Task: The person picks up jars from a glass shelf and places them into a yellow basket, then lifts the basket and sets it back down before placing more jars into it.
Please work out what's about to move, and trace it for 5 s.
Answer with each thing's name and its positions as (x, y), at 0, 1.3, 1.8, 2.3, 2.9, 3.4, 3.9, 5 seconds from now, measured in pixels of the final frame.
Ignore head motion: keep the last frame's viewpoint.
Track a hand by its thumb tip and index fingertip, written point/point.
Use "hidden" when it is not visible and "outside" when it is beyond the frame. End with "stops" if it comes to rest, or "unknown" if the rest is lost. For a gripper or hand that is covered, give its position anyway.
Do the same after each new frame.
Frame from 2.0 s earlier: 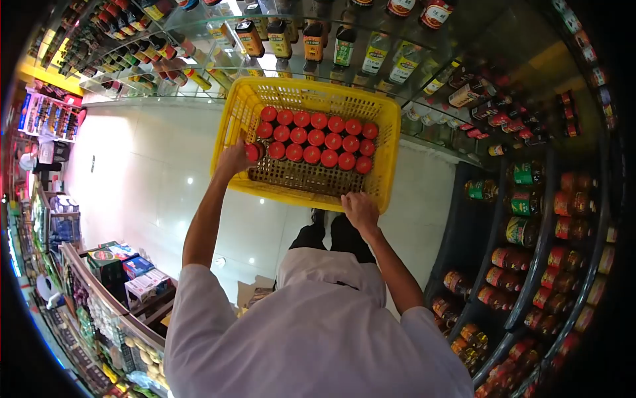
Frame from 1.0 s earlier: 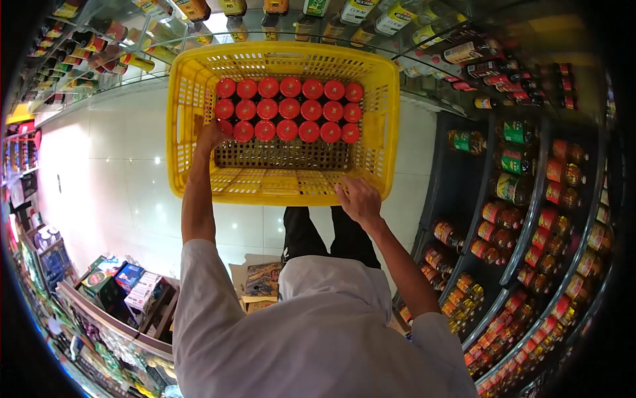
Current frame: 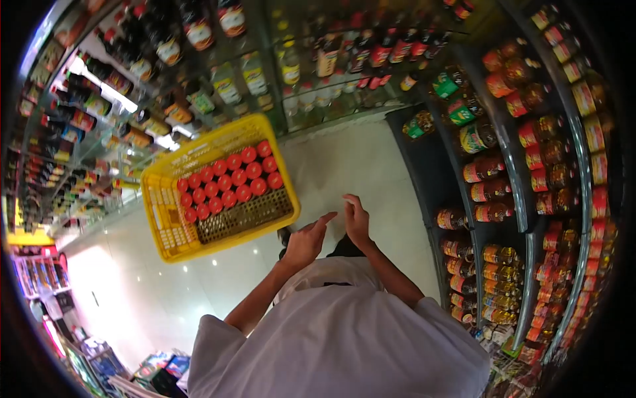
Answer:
dark sauce jar with red lid: hidden (463, 11) (463, 11) (462, 10) (455, 51) (454, 96) (465, 174) (236, 275)
left hand: (323, 228)/(330, 215) (428, 85)/(432, 81) (463, 27)/(460, 16) (464, 20)/(455, 6) (456, 66)/(446, 52) (455, 114)/(440, 95) (461, 194)/(452, 171) (252, 285)/(222, 263)
right hand: (348, 204)/(346, 198) (431, 102)/(431, 103) (467, 27)/(473, 25) (458, 20)/(466, 18) (444, 58)/(451, 53) (438, 107)/(448, 103) (445, 185)/(455, 175) (257, 275)/(249, 248)

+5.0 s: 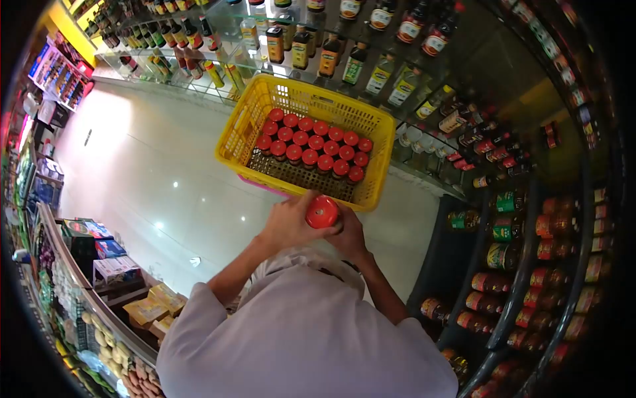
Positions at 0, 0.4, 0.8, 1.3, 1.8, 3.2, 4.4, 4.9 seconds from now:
dark sauce jar with red lid: (322, 213) (298, 185) (317, 146) (337, 123) stops
left hand: (333, 231)/(317, 194) (305, 196)/(298, 166) (321, 158)/(314, 134) (339, 132)/(334, 115) (346, 133)/(337, 114) (311, 123)/(308, 121) (415, 213)/(428, 205) (431, 229)/(444, 226)
right hand: (320, 229)/(335, 202) (300, 206)/(317, 179) (318, 195)/(335, 181) (318, 192)/(331, 188) (318, 192)/(330, 190) (318, 192)/(329, 189) (426, 295)/(430, 291) (438, 295)/(446, 285)

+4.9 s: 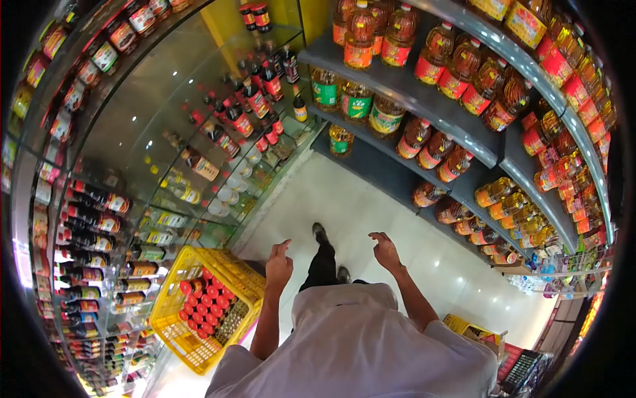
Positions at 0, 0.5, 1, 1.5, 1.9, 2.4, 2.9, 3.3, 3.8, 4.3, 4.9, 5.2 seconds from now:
dark sauce jar with red lid: (261, 18) (261, 18) (261, 18) (261, 18) (261, 19) (267, 57) (288, 130) (312, 187) (354, 250) (250, 322) (200, 315) (198, 302)
left hand: (285, 259)/(288, 241) (269, 183)/(271, 167) (262, 129)/(265, 117) (263, 20)/(253, 16) (270, 21)/(257, 18) (269, 68)/(257, 58) (264, 133)/(282, 135) (292, 186)/(310, 185) (339, 256)/(344, 250) (257, 331)/(231, 318) (205, 317)/(190, 314) (203, 303)/(192, 301)
right hand: (380, 246)/(372, 235) (355, 180)/(342, 174) (315, 119)/(309, 111) (274, 36)/(276, 25) (269, 33)/(277, 21) (252, 63)/(260, 47) (271, 145)/(268, 121) (303, 202)/(299, 173) (347, 268)/(346, 247) (262, 329)/(245, 307) (211, 321)/(206, 306) (200, 303)/(202, 295)

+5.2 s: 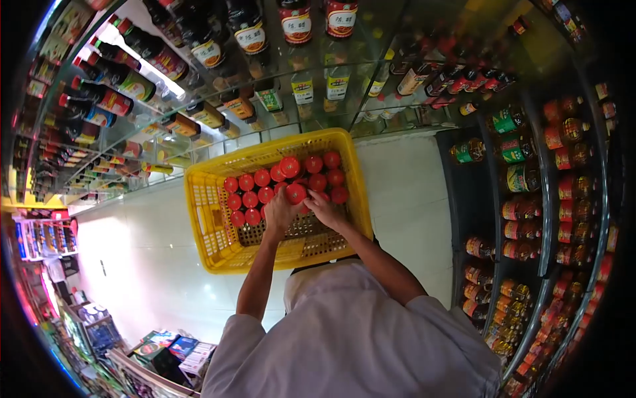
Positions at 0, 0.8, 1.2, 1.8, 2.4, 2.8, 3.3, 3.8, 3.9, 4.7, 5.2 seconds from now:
dark sauce jar with red lid: (518, 27) (518, 27) (518, 27) (518, 27) (518, 27) (518, 27) (518, 27) (518, 27) (518, 27) (534, 40) (515, 125)
left hand: (305, 201)/(285, 188) (299, 195)/(279, 185) (280, 237)/(281, 233) (389, 246)/(396, 242) (475, 259)/(479, 256) (476, 220)/(480, 217) (508, 135)/(510, 132) (537, 52)/(534, 43) (532, 44)/(526, 30) (547, 54)/(539, 36) (529, 140)/(518, 109)
right hand: (303, 200)/(305, 190) (311, 194)/(311, 185) (361, 236)/(358, 231) (427, 246)/(427, 239) (468, 271)/(473, 261) (476, 231)/(477, 220) (501, 152)/(502, 141) (534, 92)/(536, 87) (535, 80)/(537, 75) (530, 50)/(534, 43) (503, 143)/(500, 125)

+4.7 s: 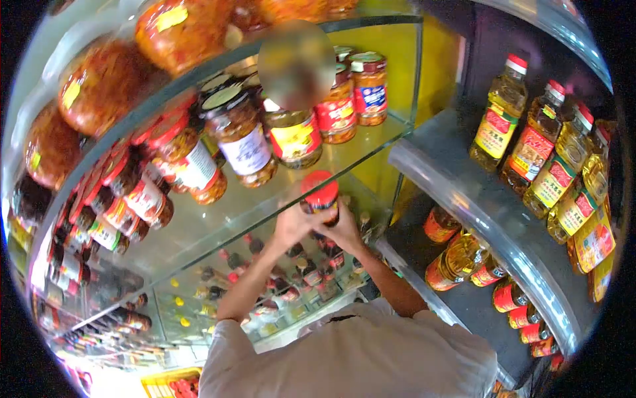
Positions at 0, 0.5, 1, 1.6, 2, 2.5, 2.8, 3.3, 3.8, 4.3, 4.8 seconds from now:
dark sauce jar with red lid: (320, 195) (301, 358) outside outside outside outside outside outside outside outside outside
left hand: (333, 213)/(314, 190) (313, 374)/(290, 345) outside outside outside outside outside outside outside outside outside
right hand: (313, 226)/(326, 196) (300, 373)/(295, 354) outside outside outside outside outside stops

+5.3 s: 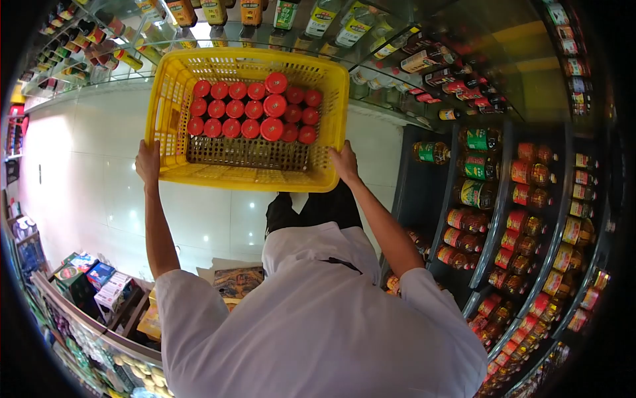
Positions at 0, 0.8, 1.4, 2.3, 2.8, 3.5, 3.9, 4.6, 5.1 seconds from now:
right hand: (328, 151)/(337, 145) (332, 131)/(339, 124) stops

